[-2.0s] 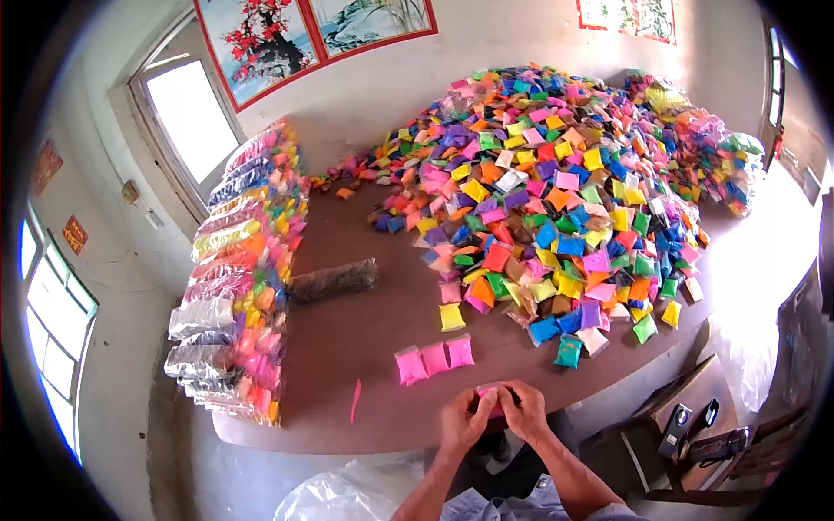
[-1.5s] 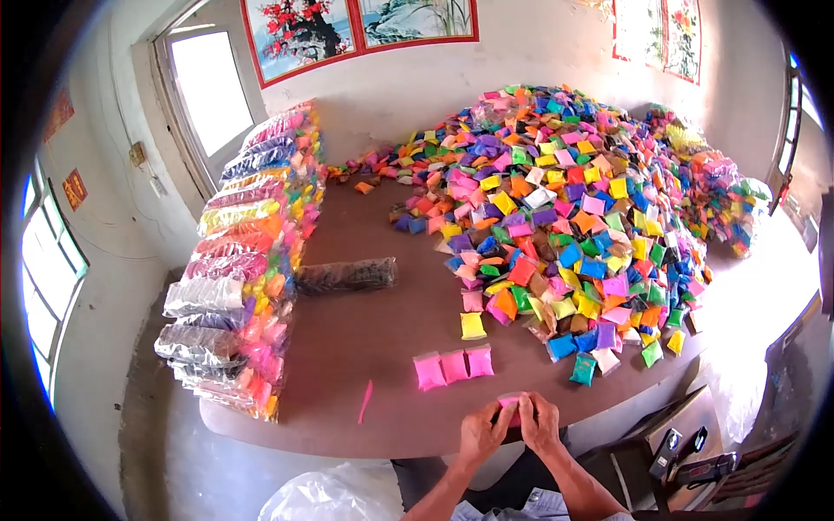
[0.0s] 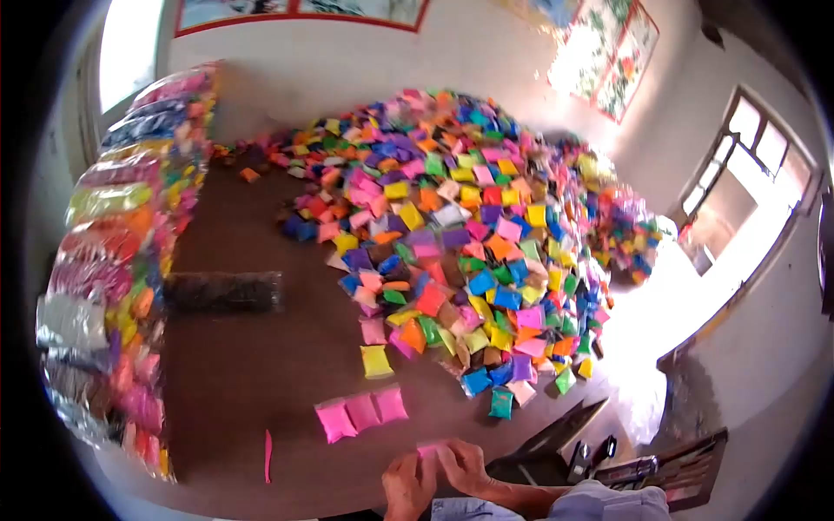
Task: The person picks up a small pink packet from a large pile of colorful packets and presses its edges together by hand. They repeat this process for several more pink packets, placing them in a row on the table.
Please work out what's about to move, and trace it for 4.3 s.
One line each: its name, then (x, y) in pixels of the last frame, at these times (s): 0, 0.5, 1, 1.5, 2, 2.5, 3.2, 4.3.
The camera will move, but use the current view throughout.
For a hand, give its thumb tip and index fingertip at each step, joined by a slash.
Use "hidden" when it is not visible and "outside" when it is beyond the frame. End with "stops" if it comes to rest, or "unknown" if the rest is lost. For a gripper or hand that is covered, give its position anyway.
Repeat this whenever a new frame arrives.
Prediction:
small pink packet: (429, 455) (430, 441) hidden hidden hidden (460, 452) stops
left hand: (428, 456)/(425, 451) (427, 449)/(423, 448) (428, 451)/(420, 441) (412, 449)/(410, 432) (387, 445)/(394, 424) (464, 453)/(455, 445) (469, 456)/(457, 451) (470, 447)/(453, 448)
right hand: (436, 448)/(429, 448) (445, 449)/(447, 452) (438, 447)/(436, 448) (448, 448)/(445, 449) (467, 442)/(457, 447) (561, 509)/(559, 513) outside outside

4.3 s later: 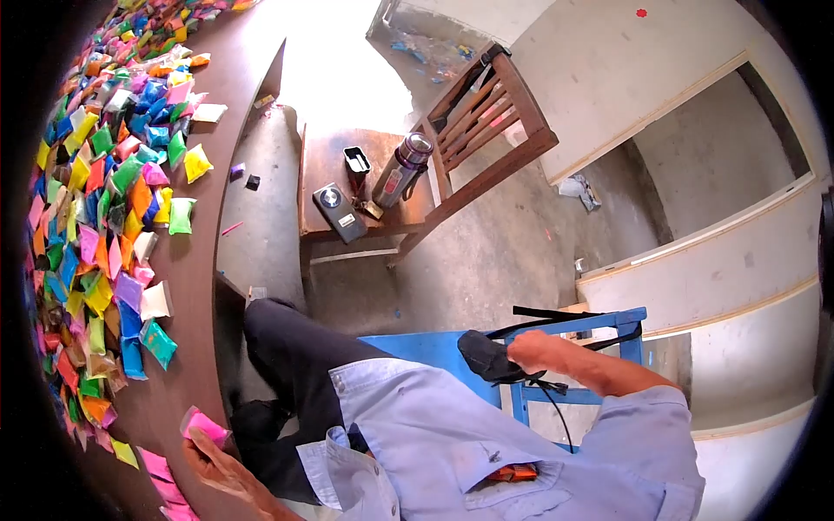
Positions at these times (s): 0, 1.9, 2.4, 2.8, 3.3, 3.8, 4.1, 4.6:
small pink packet: (205, 427) (205, 423) (204, 439) (225, 442) (220, 470) (194, 463) (191, 452) (183, 447)
black pouch with strap: (487, 356) (493, 392) hidden hidden hidden hidden hidden hidden
left hand: (191, 430)/(198, 431) (193, 429)/(193, 428) (193, 439)/(207, 443) (213, 445)/(216, 440) (203, 475)/(205, 469) (188, 468)/(194, 465) (191, 464)/(200, 463) (191, 462)/(196, 458)
right hand: (525, 365)/(519, 363) (419, 367)/(434, 353) (264, 404)/(259, 384) (220, 429)/(217, 428) (208, 464)/(202, 464) (185, 459)/(184, 451) (183, 446)/(187, 441) (179, 446)/(185, 437)

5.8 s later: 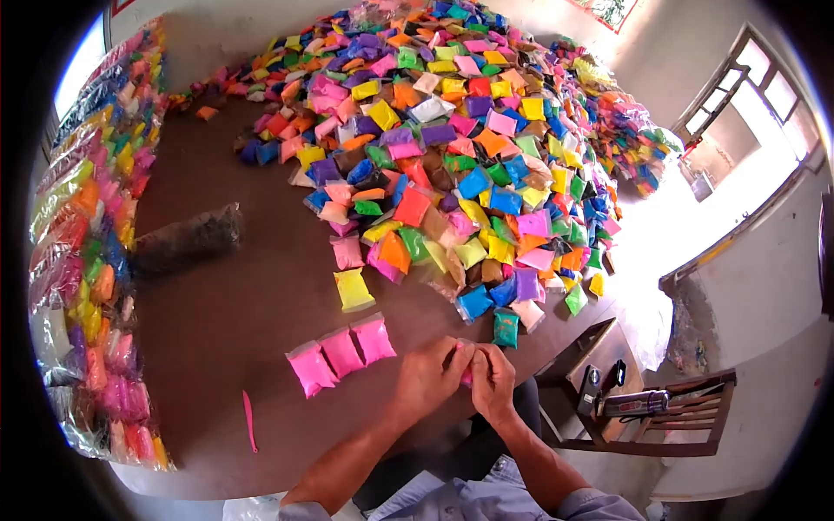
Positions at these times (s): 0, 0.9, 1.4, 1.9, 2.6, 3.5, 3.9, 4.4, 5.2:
small pink packet: (467, 371) (463, 373) (469, 359) (473, 355) (475, 352) (465, 363) (467, 364) (463, 362) (474, 353)

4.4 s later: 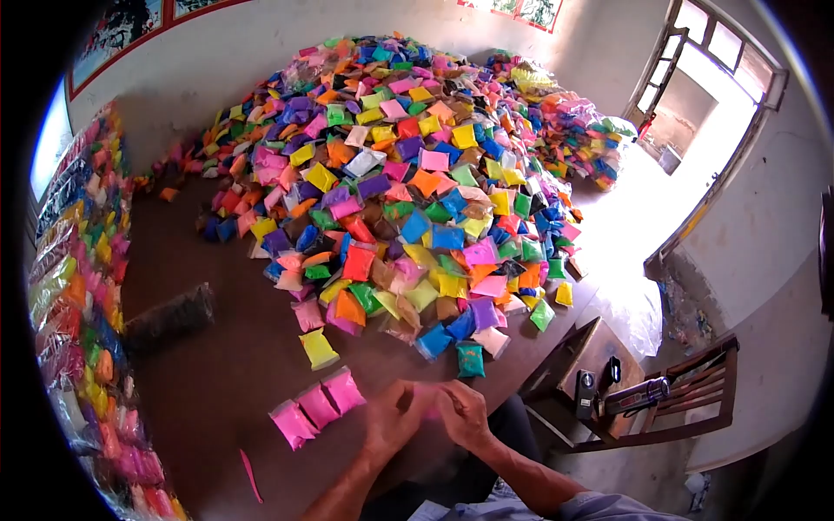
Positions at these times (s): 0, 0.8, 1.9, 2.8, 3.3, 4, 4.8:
small pink packet: (427, 400) (437, 389) (435, 394) (429, 408) (431, 410) (429, 417) (430, 401)
left hand: (425, 390)/(421, 389) (434, 394)/(425, 393) (431, 392)/(424, 394) (427, 401)/(424, 395) (427, 409)/(423, 405) (420, 398)/(419, 404) (421, 406)/(416, 411)

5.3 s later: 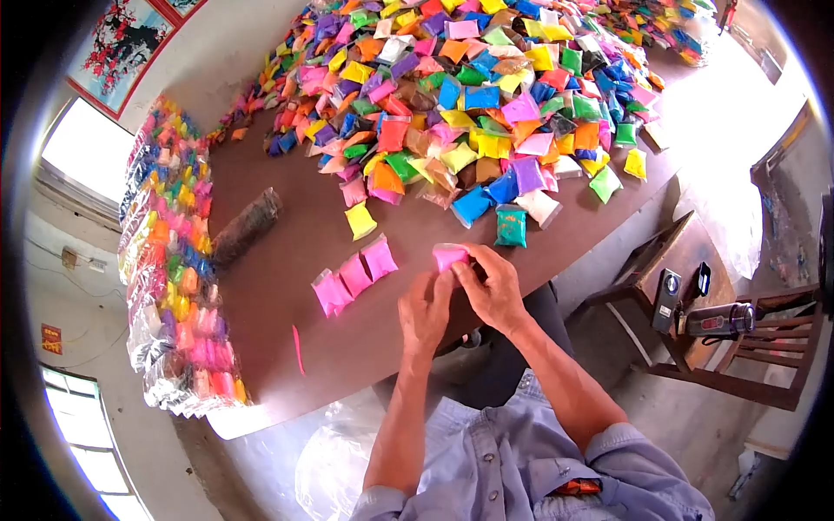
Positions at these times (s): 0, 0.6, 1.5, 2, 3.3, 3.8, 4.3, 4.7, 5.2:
small pink packet: (451, 259) (451, 257) (448, 274) (448, 279) (446, 282) (444, 276) (447, 274) (446, 268) (446, 276)
right hand: (457, 264)/(457, 248) (459, 265)/(458, 245) (456, 270)/(452, 261) stops

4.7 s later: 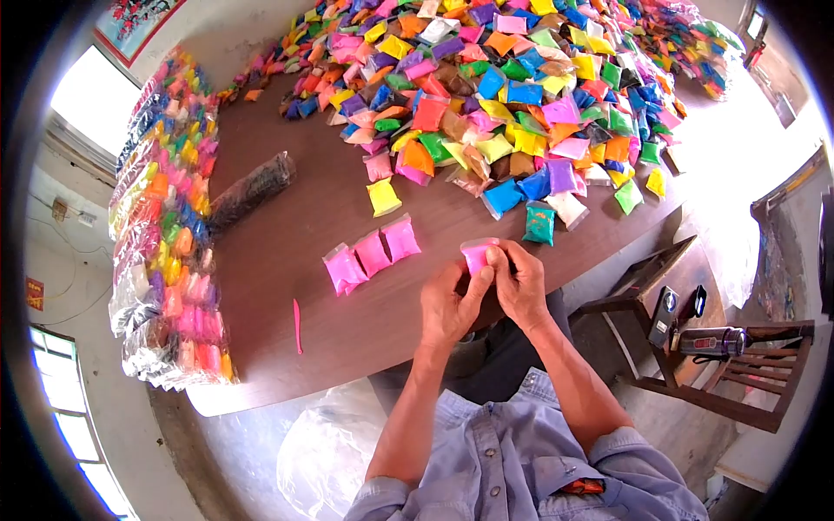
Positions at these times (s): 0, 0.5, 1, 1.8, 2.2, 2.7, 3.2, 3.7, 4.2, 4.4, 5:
small pink packet: (478, 257) (476, 265) (474, 272) (475, 276) (471, 276) (470, 269) (472, 270) (472, 261) (475, 257) (471, 268) (475, 276)
left hand: (484, 268)/(474, 269) (476, 264)/(469, 272) (468, 264)/(464, 265) (466, 261)/(464, 277) (463, 265)/(460, 270) (471, 272)/(460, 281) (472, 272)/(461, 282) (477, 270)/(471, 266) (479, 274)/(473, 269) (471, 268)/(471, 266) (344, 330)/(339, 326)
right hand: (489, 250)/(487, 246) (488, 254)/(485, 249) (486, 258)/(483, 253) (484, 260)/(484, 253) (483, 258)/(482, 252) (483, 259)/(482, 253) (487, 259)/(485, 251) (485, 257)/(484, 247) (487, 256)/(493, 245) (482, 263)/(489, 249) (485, 267)/(488, 255)

